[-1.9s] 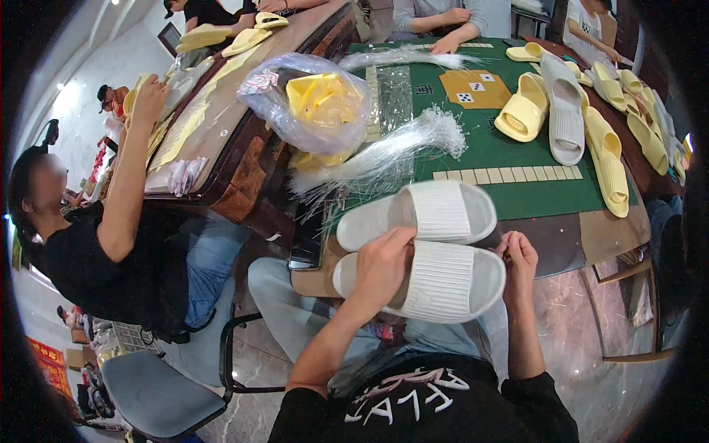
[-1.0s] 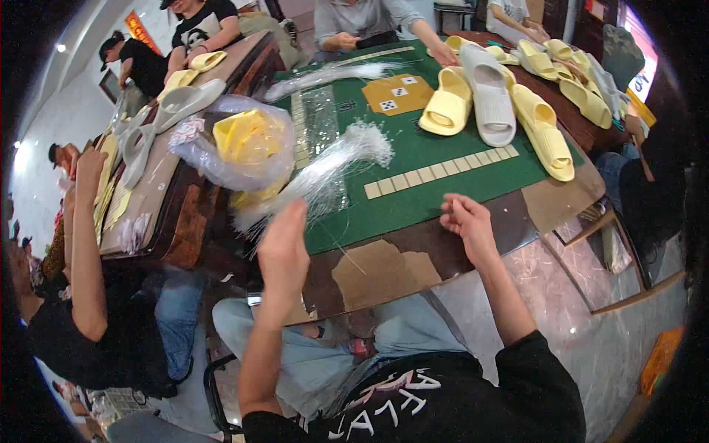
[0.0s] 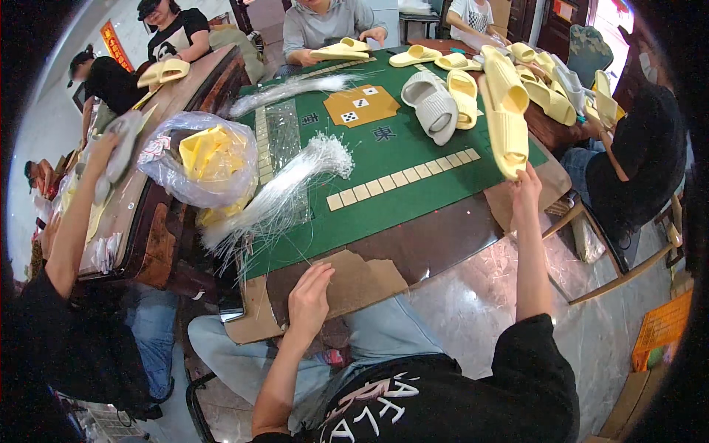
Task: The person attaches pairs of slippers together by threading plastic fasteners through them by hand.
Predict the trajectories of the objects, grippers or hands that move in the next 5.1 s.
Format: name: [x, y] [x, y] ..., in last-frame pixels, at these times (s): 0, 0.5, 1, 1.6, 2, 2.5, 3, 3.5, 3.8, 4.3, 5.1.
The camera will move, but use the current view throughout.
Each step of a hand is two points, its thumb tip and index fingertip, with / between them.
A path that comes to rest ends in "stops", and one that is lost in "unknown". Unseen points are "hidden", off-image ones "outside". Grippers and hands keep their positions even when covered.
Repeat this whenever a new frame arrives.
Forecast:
yellow slipper: [504, 89] [346, 263] [333, 301] [329, 295] stops
yellow slipper: [507, 133] [400, 229] [385, 214] [338, 242] stops
thin clear plastic fastener: hidden hidden hidden hidden [352, 190] [498, 177] [368, 271] [355, 271] [350, 237] [359, 230] [348, 227]
left hand: [324, 280]/[330, 270] [375, 307]/[374, 285] [357, 302]/[344, 286] [341, 275]/[321, 252] [345, 275]/[336, 256] [344, 274]/[334, 254] [365, 289]/[361, 270] [348, 276]/[345, 272] [301, 247]/[303, 246] [349, 238]/[356, 232] [311, 224]/[318, 224]
right hand: [518, 169]/[519, 157] [443, 194]/[440, 169] [447, 192]/[442, 181] [355, 200]/[358, 197] [356, 189]/[358, 187] [512, 171]/[509, 170] [375, 269]/[371, 268] [366, 274]/[365, 269] [398, 223]/[394, 222] [380, 222]/[377, 231] [390, 232]/[386, 224]

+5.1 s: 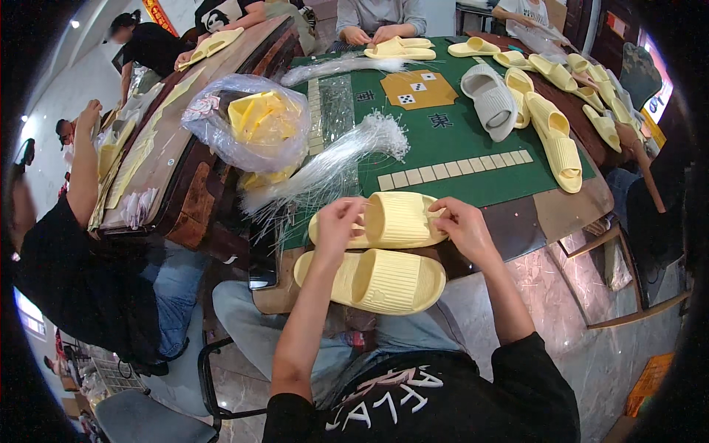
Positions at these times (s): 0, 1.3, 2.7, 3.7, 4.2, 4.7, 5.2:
thin clear plastic fastener: [397, 210] [398, 266] [422, 253] [421, 237] [421, 237] [422, 238] [430, 247]
left hand: [359, 202]/[366, 203] [375, 271]/[377, 267] [427, 245]/[434, 239] [414, 234]/[412, 241] [416, 236]/[413, 242] [418, 238]/[413, 244] [426, 246]/[421, 249]
right hand: [437, 222]/[435, 213] [427, 281]/[427, 271] [421, 267]/[427, 259] [428, 251]/[425, 238] [426, 250]/[422, 236] [425, 247]/[423, 237] [427, 248]/[428, 252]

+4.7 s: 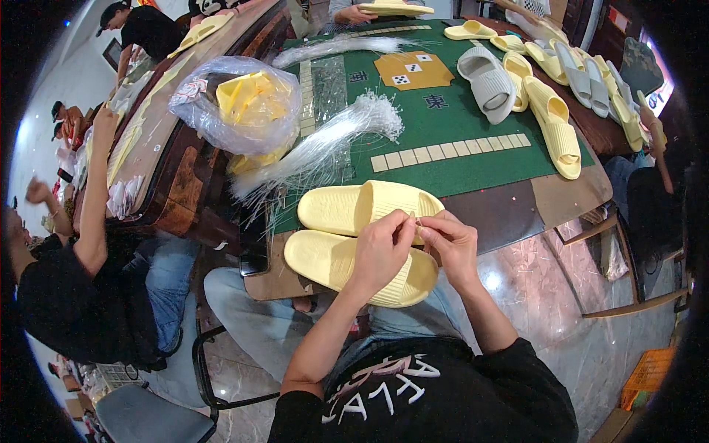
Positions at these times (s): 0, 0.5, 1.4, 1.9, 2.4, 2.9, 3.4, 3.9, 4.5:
yellow slipper: [360, 267] [360, 267] [360, 267] [373, 269] [337, 198] [138, 94] [138, 94] hidden hidden
yellow slipper: [370, 210] [370, 210] [370, 210] [374, 210] [325, 113] [189, 54] [189, 54] hidden hidden
thin clear plastic fastener: [417, 221] [424, 230] [439, 206] [449, 204] hidden hidden hidden hidden hidden
left hand: [412, 221]/[407, 228] [421, 229]/[415, 232] [349, 233]/[353, 216] [376, 245]/[376, 221] [296, 152]/[296, 137] [218, 93]/[211, 77] [448, 356]/[419, 34] [434, 346]/[449, 246] [487, 327]/[508, 254]
right hand: [420, 231]/[417, 220] [422, 232]/[423, 235] [447, 208]/[442, 205] [457, 199]/[450, 198] [470, 200]/[459, 201] [457, 202]/[449, 203] [442, 202]/[436, 202] [451, 203]/[445, 204] [452, 202]/[446, 203]

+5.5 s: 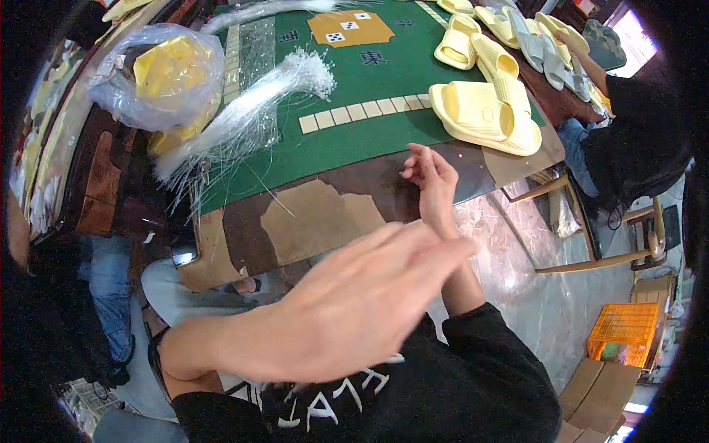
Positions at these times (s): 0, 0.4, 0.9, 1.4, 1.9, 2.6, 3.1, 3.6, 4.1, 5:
yellow slipper: [474, 109] [474, 109] [442, 108] [287, 138] [244, 103] [286, 166] stops
yellow slipper: [495, 133] [495, 133] [472, 137] [382, 168] [339, 204] [306, 225] stops
thin clear plastic fastener: hidden hidden hidden hidden hidden hidden hidden [295, 98] [296, 104] [365, 129]
left hand: [436, 294]/[473, 247] [353, 278]/[369, 252] [366, 234]/[368, 208] [298, 156]/[308, 152] [200, 121]/[181, 89] [285, 148]/[289, 133] [287, 149]/[291, 132] [289, 150]/[293, 131] [291, 142]/[291, 137] [334, 144]/[327, 117]
right hand: [429, 149]/[414, 146] [509, 124]/[500, 122] [523, 135]/[517, 131] [456, 195]/[471, 174] [413, 177]/[413, 160] [355, 102]/[354, 100] [296, 91]/[302, 89] [293, 101]/[303, 98] [295, 95]/[298, 96] [397, 115]/[392, 116]

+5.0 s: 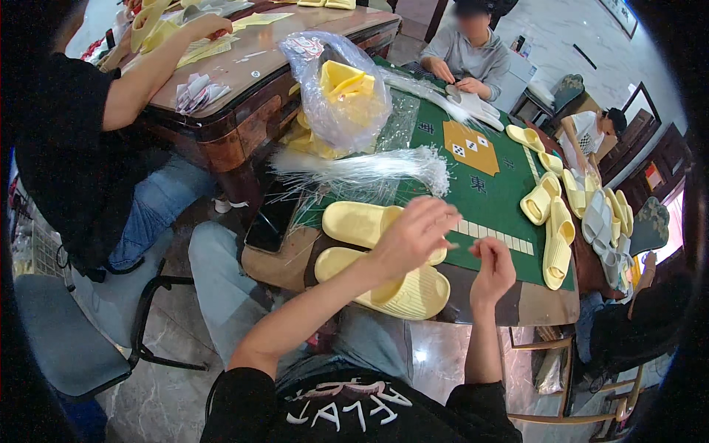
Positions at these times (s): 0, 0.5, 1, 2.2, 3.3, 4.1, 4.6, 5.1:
thin clear plastic fastener: [465, 241] [461, 275] [431, 234] [439, 237] [455, 240] [409, 280] [419, 289] [439, 275]
left hand: [442, 240]/[451, 221] [456, 305]/[455, 311] [363, 222]/[360, 225] [386, 232]/[383, 231] [340, 248]/[341, 247] [378, 272]/[378, 280] [409, 283]/[415, 280] [413, 267]/[422, 257]
right hand: [487, 242]/[484, 241] [475, 246]/[464, 244] [453, 238]/[445, 235] [474, 242]/[468, 241] [460, 243]/[461, 243] [436, 290]/[432, 287] [430, 300]/[429, 289] [448, 286]/[448, 286]

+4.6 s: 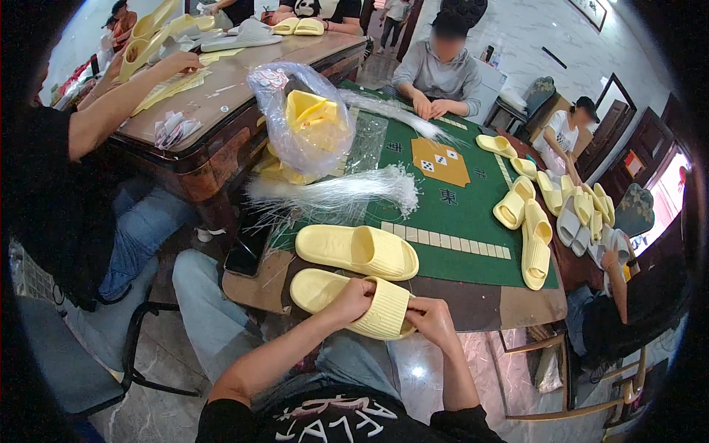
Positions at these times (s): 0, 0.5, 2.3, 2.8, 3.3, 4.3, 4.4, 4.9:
yellow slipper: [357, 251] [357, 251] [357, 251] [357, 251] [357, 251] [357, 251] [357, 251] [364, 269]
yellow slipper: [357, 303] [347, 303] [347, 303] [347, 303] [347, 303] [347, 303] [347, 303] [352, 317]
thin clear plastic fastener: [393, 303] [409, 287] [416, 276] [417, 278] [420, 278] [418, 279] [428, 283] [435, 297]
left hand: [383, 298]/[389, 295] [381, 282]/[390, 272] [417, 273]/[411, 273] [415, 276]/[410, 276] [417, 278]/[409, 277] [405, 277]/[404, 274] [375, 274]/[383, 260] [367, 291]/[374, 283]
right hand: [405, 312]/[403, 302] [420, 297]/[421, 298] [415, 284]/[413, 284] [413, 284]/[411, 284] [415, 283]/[413, 284] [422, 282]/[419, 285] [437, 283]/[434, 284] [460, 284]/[454, 281]

